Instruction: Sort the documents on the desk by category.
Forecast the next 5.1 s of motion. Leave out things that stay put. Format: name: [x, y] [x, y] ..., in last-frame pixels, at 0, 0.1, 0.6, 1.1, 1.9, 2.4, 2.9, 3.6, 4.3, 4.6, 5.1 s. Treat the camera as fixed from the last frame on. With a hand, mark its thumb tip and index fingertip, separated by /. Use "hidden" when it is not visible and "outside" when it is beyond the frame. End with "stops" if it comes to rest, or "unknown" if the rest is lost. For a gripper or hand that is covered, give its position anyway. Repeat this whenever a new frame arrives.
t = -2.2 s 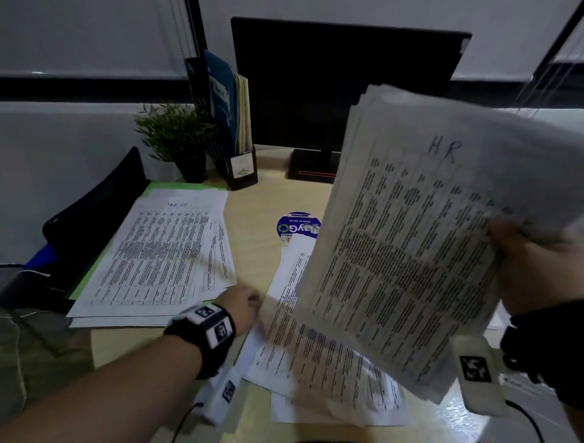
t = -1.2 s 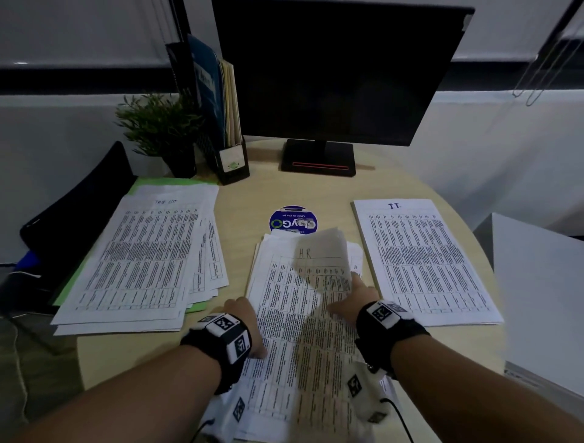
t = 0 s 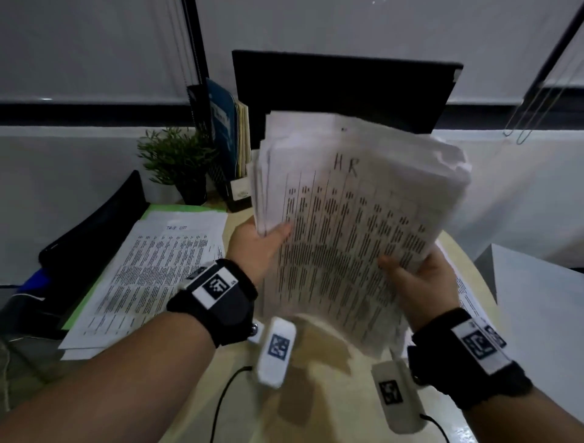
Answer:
stack of printed papers marked HR: [347, 233] [349, 213] [344, 242] [333, 267] [336, 268] [346, 261] [314, 281] [316, 286] [304, 291] [309, 296] [315, 298]
left hand: [288, 220]/[290, 220] [292, 212]/[292, 209] [288, 195]/[288, 184] [268, 139]/[265, 174] [329, 229]/[328, 226] [243, 236]/[235, 224] [250, 292]/[246, 276] [248, 279]/[245, 265] [215, 244]/[215, 252] [218, 243]/[221, 250] [328, 303]/[314, 244]
right hand: [380, 259]/[387, 245] [378, 245]/[382, 236] [403, 218]/[417, 196] [396, 228]/[419, 201] [352, 229]/[368, 164] [440, 227]/[442, 213] [369, 298]/[387, 288] [388, 292]/[392, 269] [378, 286]/[403, 275] [390, 291]/[399, 285] [388, 288]/[392, 279]

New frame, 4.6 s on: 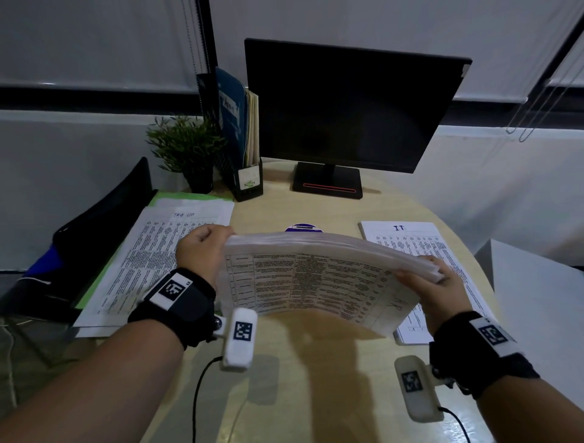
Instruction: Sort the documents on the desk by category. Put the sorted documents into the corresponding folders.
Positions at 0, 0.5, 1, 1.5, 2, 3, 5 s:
stack of printed papers marked HR: [319, 279] [325, 281] [322, 282] [325, 284] [370, 186] [349, 246] [330, 273]
stack of printed papers marked TASK LIST: [153, 260] [153, 260] [153, 260] [153, 260] [153, 260] [153, 260] [177, 261]
left hand: [232, 226]/[236, 233] [337, 285]/[324, 229] [313, 263]/[326, 247] [310, 258]/[312, 255] [311, 190]/[308, 185] [291, 227]/[287, 224] [157, 272]/[146, 269]
right hand: [396, 276]/[406, 270] [395, 273]/[399, 264] [337, 296]/[347, 222] [369, 262]/[360, 227] [405, 252]/[440, 246] [391, 269]/[400, 259] [298, 292]/[295, 275]

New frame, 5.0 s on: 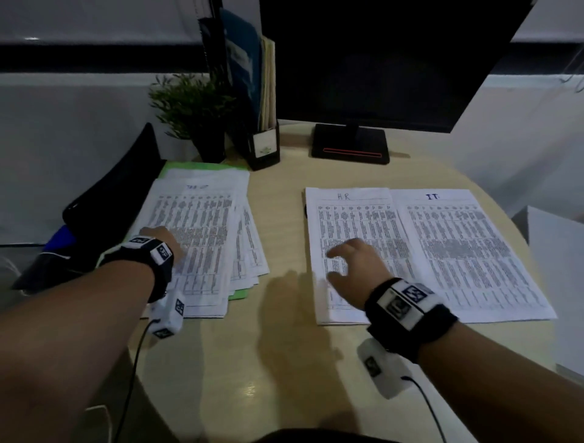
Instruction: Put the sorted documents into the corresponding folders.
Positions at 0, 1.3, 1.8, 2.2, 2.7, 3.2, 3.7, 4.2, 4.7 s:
stack of printed papers marked TASK LIST: [196, 239] [213, 240] [216, 245] [236, 197] [470, 223] hidden [535, 175] outside hidden
left hand: [174, 250]/[163, 246] [211, 240]/[175, 246] [216, 253]/[189, 256] [239, 202]/[238, 194] [351, 179]/[328, 143] [367, 89]/[364, 89] [361, 176]/[354, 160] [412, 166]/[412, 149] [394, 191]/[389, 191]
right hand: [330, 272]/[324, 252] [255, 251]/[277, 238] [274, 246]/[275, 237] [329, 235]/[327, 219] [451, 201]/[508, 181] [496, 173]/[544, 107] [454, 180]/[472, 161] [519, 156]/outside outside

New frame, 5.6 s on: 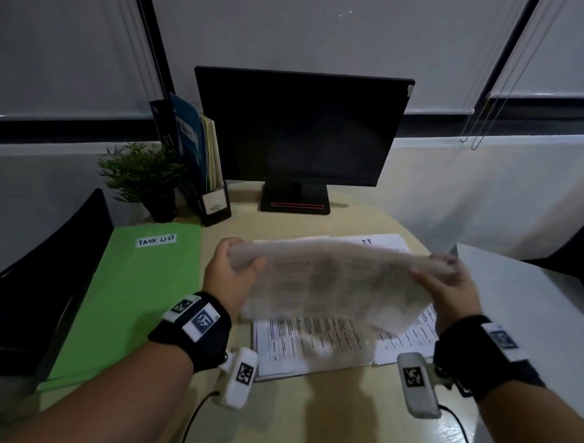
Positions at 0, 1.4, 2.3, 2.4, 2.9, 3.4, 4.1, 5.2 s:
stack of printed papers marked TASK LIST: [336, 283] [340, 282] [338, 279] [337, 279] [337, 278] [334, 274] [351, 285] [350, 304]
left hand: [260, 253]/[248, 239] [252, 232]/[246, 234] [260, 229]/[252, 238] [259, 229]/[251, 238] [257, 226]/[253, 236] [256, 255]/[247, 239] [279, 264]/[271, 261] [211, 335]/[172, 317]
right hand: [410, 270]/[424, 255] [426, 258]/[426, 262] [428, 243]/[422, 258] [429, 247]/[421, 258] [427, 248]/[421, 257] [424, 267]/[419, 254] [432, 269]/[435, 258] [387, 302]/[393, 283]

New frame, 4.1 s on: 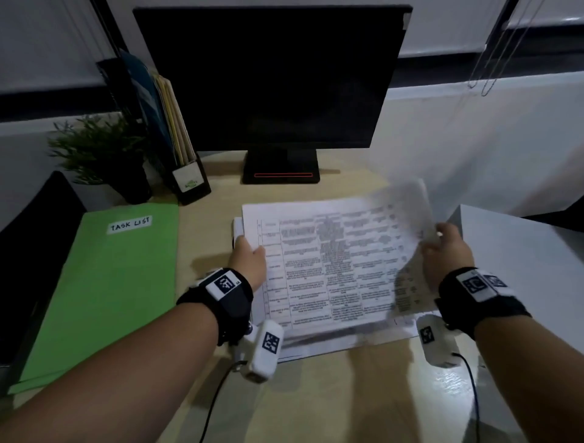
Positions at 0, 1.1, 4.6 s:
stack of printed papers marked TASK LIST: [338, 265] [339, 283] [354, 264]
green folder labeled TASK LIST: [109, 288] [113, 289] [208, 310]
left hand: [257, 245]/[250, 241] [190, 324]/[148, 308] [130, 299]/[114, 318]
right hand: [430, 241]/[433, 228] [379, 280]/[386, 257] [361, 288]/[379, 282]

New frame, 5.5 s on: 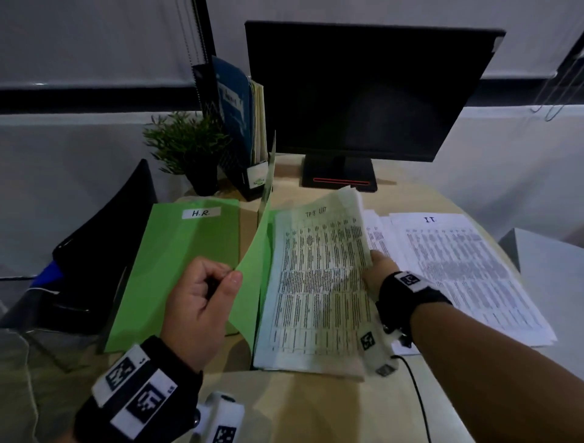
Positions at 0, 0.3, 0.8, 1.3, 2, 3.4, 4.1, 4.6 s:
green folder labeled TASK LIST: [257, 269] [265, 255] [271, 244] [299, 256] [284, 282] stops
green folder labeled H.R.: [178, 265] [178, 265] [178, 265] [178, 265] [178, 265] [188, 270] [177, 257] [212, 220]
left hand: [237, 277]/[239, 280] [249, 276]/[249, 282] [261, 274]/[259, 277] [275, 253]/[294, 267] [229, 307]/[222, 286] [184, 305]/[123, 275] [133, 254]/[114, 236] [165, 223]/[141, 200]
right hand: [369, 273]/[358, 262] [352, 264]/[351, 253] [343, 254]/[341, 247] [364, 242]/[364, 251] [313, 345]/[310, 302] [314, 346]/[323, 310] [319, 345]/[309, 297] [317, 319]/[321, 294]

